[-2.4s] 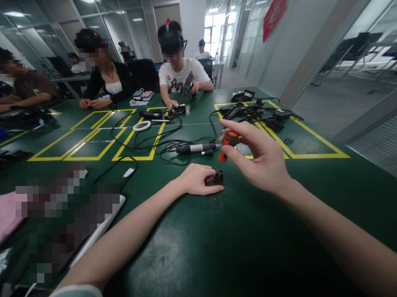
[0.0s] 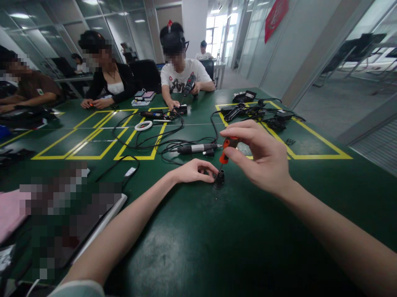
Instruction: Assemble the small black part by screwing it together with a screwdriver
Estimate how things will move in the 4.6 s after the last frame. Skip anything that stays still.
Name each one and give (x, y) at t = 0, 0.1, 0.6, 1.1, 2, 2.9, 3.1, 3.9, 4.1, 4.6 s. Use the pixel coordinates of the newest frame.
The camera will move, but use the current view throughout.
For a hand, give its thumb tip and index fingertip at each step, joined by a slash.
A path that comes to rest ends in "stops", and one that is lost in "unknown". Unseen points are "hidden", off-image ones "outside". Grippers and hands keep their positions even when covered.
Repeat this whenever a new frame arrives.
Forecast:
orange and black screwdriver: (225, 155) (225, 154) (243, 148) (228, 167) (250, 183) (244, 180) (232, 163) (262, 153) (249, 163) (237, 158)
small black part: (220, 178) (220, 178) (219, 178) (219, 175) (234, 188) (227, 188) (216, 174) (215, 177) stops
left hand: (216, 183)/(219, 178) (216, 183)/(219, 178) (216, 184)/(220, 177) (215, 183)/(211, 175) (203, 167)/(204, 168) (203, 167)/(205, 168) (204, 166)/(207, 167) (213, 187)/(216, 175) (215, 189)/(217, 177) (216, 190)/(218, 178)
right hand: (226, 147)/(216, 136) (225, 147)/(215, 133) (238, 143)/(226, 146) (215, 184)/(216, 177) (215, 188)/(222, 182) (217, 182)/(213, 176) (215, 175)/(212, 167) (267, 118)/(270, 127) (251, 134)/(245, 143) (218, 148)/(237, 140)

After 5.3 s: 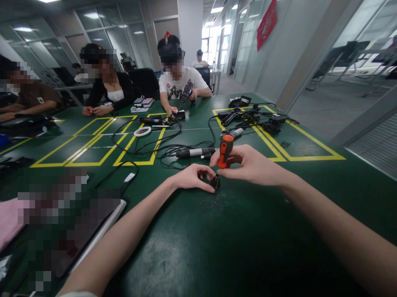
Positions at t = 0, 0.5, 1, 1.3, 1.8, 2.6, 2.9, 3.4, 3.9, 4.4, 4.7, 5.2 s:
right hand: (213, 174)/(212, 169) (216, 176)/(205, 156) (212, 172)/(213, 166) (215, 170)/(209, 159) (215, 172)/(209, 156) (216, 175)/(206, 153) (215, 177)/(216, 169) (216, 174)/(213, 164) (214, 174)/(215, 172) stops

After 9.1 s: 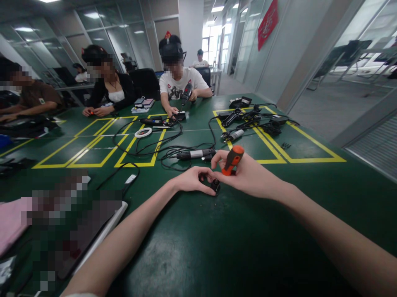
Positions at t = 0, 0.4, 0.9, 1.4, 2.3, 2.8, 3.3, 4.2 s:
orange and black screwdriver: (230, 166) (222, 165) (221, 167) (222, 165) (233, 167) (226, 168) (228, 168) (224, 167)
right hand: (212, 174)/(214, 171) (213, 177)/(211, 173) (216, 182)/(211, 177) (216, 182)/(219, 181) (213, 176)/(213, 174) (214, 180)/(210, 177) stops

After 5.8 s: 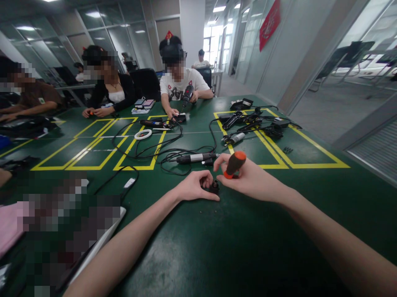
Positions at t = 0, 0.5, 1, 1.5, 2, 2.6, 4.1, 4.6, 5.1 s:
orange and black screwdriver: (233, 167) (231, 164) (231, 163) (231, 165) (229, 162) (227, 161) (233, 165) (231, 163) (228, 161)

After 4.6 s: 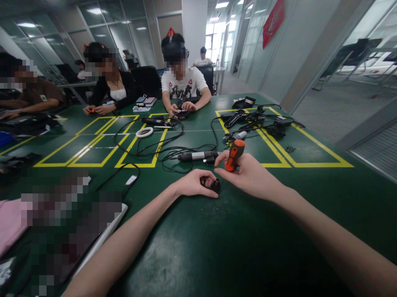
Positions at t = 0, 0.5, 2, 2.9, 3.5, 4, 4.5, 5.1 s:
orange and black screwdriver: (233, 161) (230, 159) (228, 155) (243, 155) (245, 158) (243, 154) stops
left hand: (221, 200)/(215, 188) (220, 199)/(214, 188) (220, 200)/(215, 188) (221, 200)/(217, 187) (220, 200)/(217, 188) (221, 200)/(217, 190) (221, 199)/(217, 190) (221, 201)/(223, 189)
right hand: (217, 170)/(217, 168) (218, 171)/(215, 165) (215, 164)/(220, 169) (226, 166)/(223, 159) (243, 137)/(245, 156) (254, 120)/(238, 156) (250, 122)/(243, 158) (248, 132)/(242, 157)

